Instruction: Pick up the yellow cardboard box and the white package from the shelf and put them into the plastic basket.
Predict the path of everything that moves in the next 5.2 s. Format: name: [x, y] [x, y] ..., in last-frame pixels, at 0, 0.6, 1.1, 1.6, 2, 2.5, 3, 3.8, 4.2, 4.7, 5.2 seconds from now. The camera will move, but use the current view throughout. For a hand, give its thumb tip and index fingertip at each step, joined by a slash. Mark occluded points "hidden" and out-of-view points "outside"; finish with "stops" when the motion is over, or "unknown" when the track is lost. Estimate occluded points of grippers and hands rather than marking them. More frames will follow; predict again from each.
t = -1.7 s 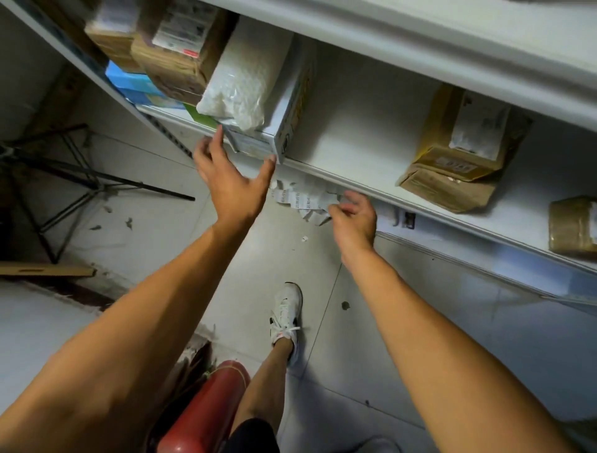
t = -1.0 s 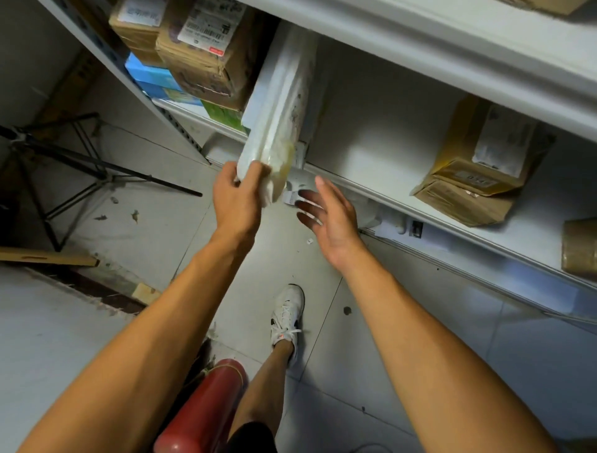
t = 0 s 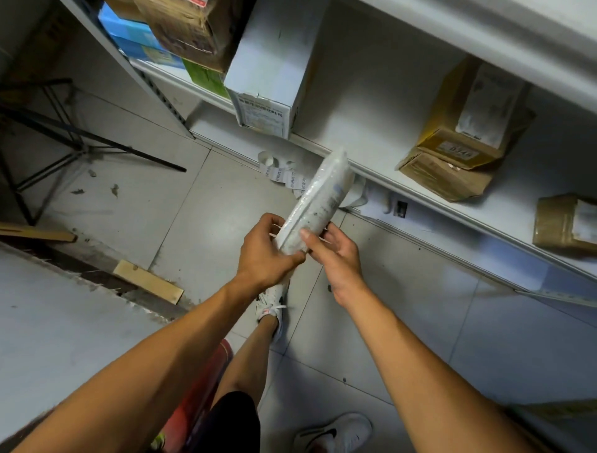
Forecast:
white bubble mailer: [315, 202] [337, 215] [359, 156] [395, 135] [391, 131] stops
pale blue toast box: [277, 64] [277, 64] [277, 64] [277, 64] [277, 64] [291, 111] [277, 198] [264, 192] [256, 189] [286, 201] [270, 217]
left hand: [305, 252]/[286, 228] [320, 235]/[317, 224] [346, 189]/[338, 171] [310, 160]/[289, 152] [306, 111]/[237, 65] [262, 162]/[237, 147] [228, 225]/[267, 244] [277, 251]/[265, 202] [274, 246]/[237, 181] [258, 224]/[246, 196] [277, 285]/[242, 226]
right hand: [299, 235]/[307, 224] [328, 208]/[325, 205] [326, 212]/[328, 203] [374, 158]/[379, 172] [318, 190]/[312, 197] [318, 179]/[315, 184] [319, 211]/[321, 201] [287, 181]/[284, 203] [298, 174]/[282, 202] [326, 219]/[304, 218] [304, 246]/[302, 215]

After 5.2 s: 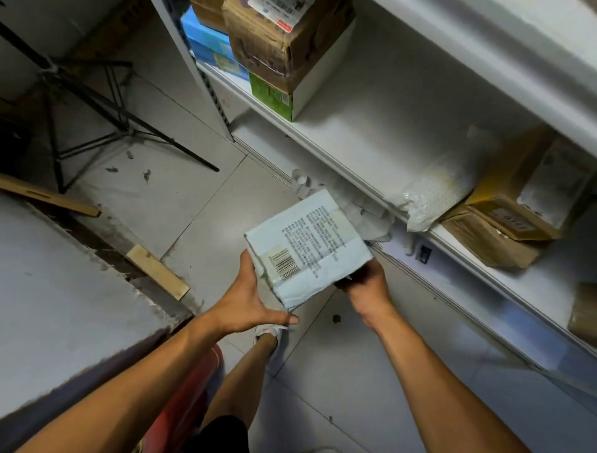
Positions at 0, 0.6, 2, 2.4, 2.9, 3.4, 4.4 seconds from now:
pale blue toast box: [308, 248] [284, 240] [412, 130] [412, 130] [412, 130] [412, 130] hidden
worn brown cardboard box with handwritten label: [285, 36] [285, 36] [286, 5] [277, 36] [240, 220] [324, 297] outside
left hand: [298, 318]/[272, 247] [250, 237]/[272, 252] [305, 59]/[218, 6] [281, 116]/[221, 62] [164, 254]/[212, 163] [309, 262]/[312, 243] outside
right hand: [329, 280]/[334, 248] [305, 286]/[300, 260] [276, 177]/[291, 172] [297, 157]/[292, 158] [324, 173]/[278, 210] [336, 332]/[323, 298] outside

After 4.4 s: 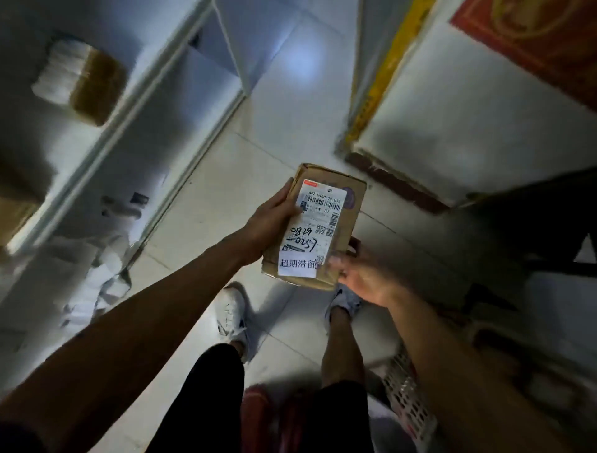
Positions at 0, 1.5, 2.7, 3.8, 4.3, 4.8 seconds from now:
worn brown cardboard box with handwritten label: [314, 227] outside outside outside stops
left hand: [299, 212]/[302, 185] outside/[567, 439] outside outside outside outside
right hand: [325, 263]/[322, 242] outside/[518, 443] outside outside outside outside

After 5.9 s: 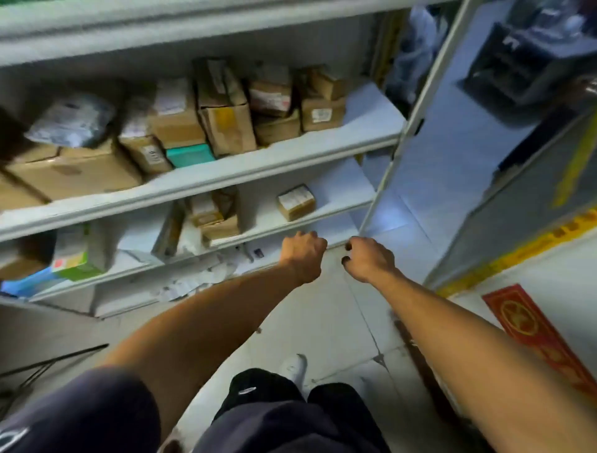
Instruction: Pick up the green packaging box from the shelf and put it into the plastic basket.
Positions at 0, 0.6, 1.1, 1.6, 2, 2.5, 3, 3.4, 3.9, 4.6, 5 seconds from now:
green and white biscuit box: [79, 250] [79, 250] [79, 250] [79, 250] [49, 253] [71, 279] [116, 323] [181, 321] [285, 306] [422, 444] outside
left hand: [310, 256]/[321, 247] [144, 316]/[144, 303] [134, 286]/[105, 279] [126, 243]/[105, 244] [66, 259]/[51, 262] [89, 297]/[46, 301] [87, 359]/[77, 320] [142, 338]/[158, 293] [270, 297]/[267, 276] [426, 428]/[439, 418] outside
right hand: [345, 258]/[348, 249] [187, 288]/[187, 283] [156, 276]/[158, 271] [166, 275]/[168, 270] [142, 295]/[143, 291] [125, 302]/[126, 303] [121, 282]/[130, 295] [186, 306]/[189, 308] [295, 317]/[297, 317] outside/[402, 448] outside

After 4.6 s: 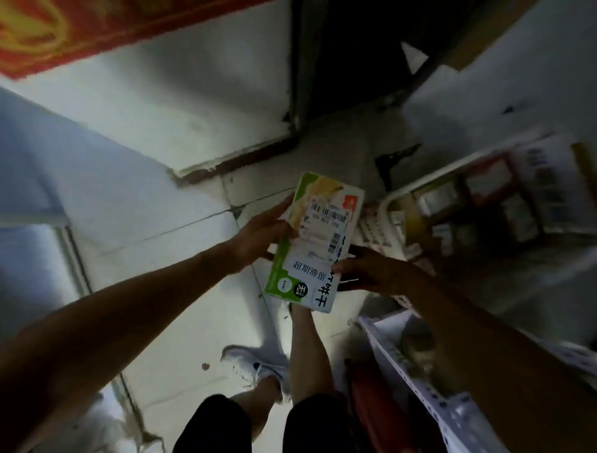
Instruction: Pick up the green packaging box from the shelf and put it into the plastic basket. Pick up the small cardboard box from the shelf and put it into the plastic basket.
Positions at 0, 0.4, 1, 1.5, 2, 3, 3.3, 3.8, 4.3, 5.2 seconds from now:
green and white biscuit box: [315, 241] [450, 223] [531, 239] [523, 251] [507, 244] [492, 245] stops
left hand: [297, 232]/[294, 194] [442, 208]/[445, 193] [503, 213]/[485, 211] [506, 222]/[516, 226] [497, 214]/[497, 209] [508, 217]/[509, 218] [559, 205]/[571, 210] outside [250, 156]/[254, 106] outside
right hand: [328, 275]/[320, 258] [439, 248]/[422, 241] [508, 239]/[495, 238] [500, 242]/[496, 256] [490, 234]/[486, 251] [498, 242]/[495, 248] [544, 241]/[551, 244] outside [378, 124]/[347, 82] outside

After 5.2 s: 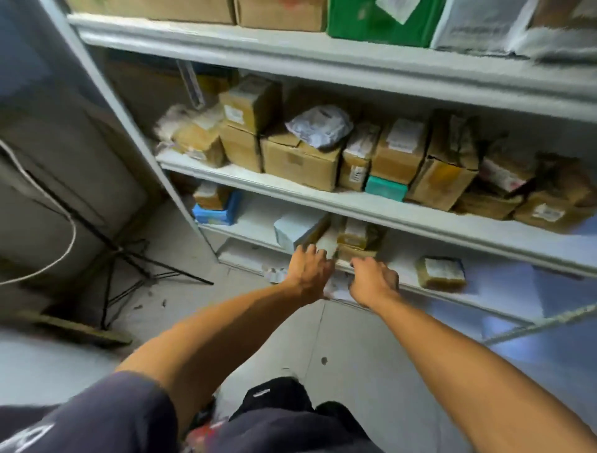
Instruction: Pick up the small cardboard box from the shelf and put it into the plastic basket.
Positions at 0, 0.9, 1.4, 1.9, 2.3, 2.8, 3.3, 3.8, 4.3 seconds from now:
small brown cardboard box with white label: [212, 194] [212, 194] [210, 201] [233, 249] [290, 285] [371, 365] outside outside outside
left hand: [321, 279]/[326, 262] [186, 217]/[175, 208] [190, 203]/[186, 204] [213, 246]/[206, 245] [274, 274]/[268, 271] [366, 354]/[364, 340] outside outside outside
right hand: [353, 279]/[352, 264] [205, 215]/[212, 202] [199, 206]/[207, 197] [233, 243]/[238, 242] [293, 286]/[299, 286] [374, 378]/[381, 386] outside outside outside

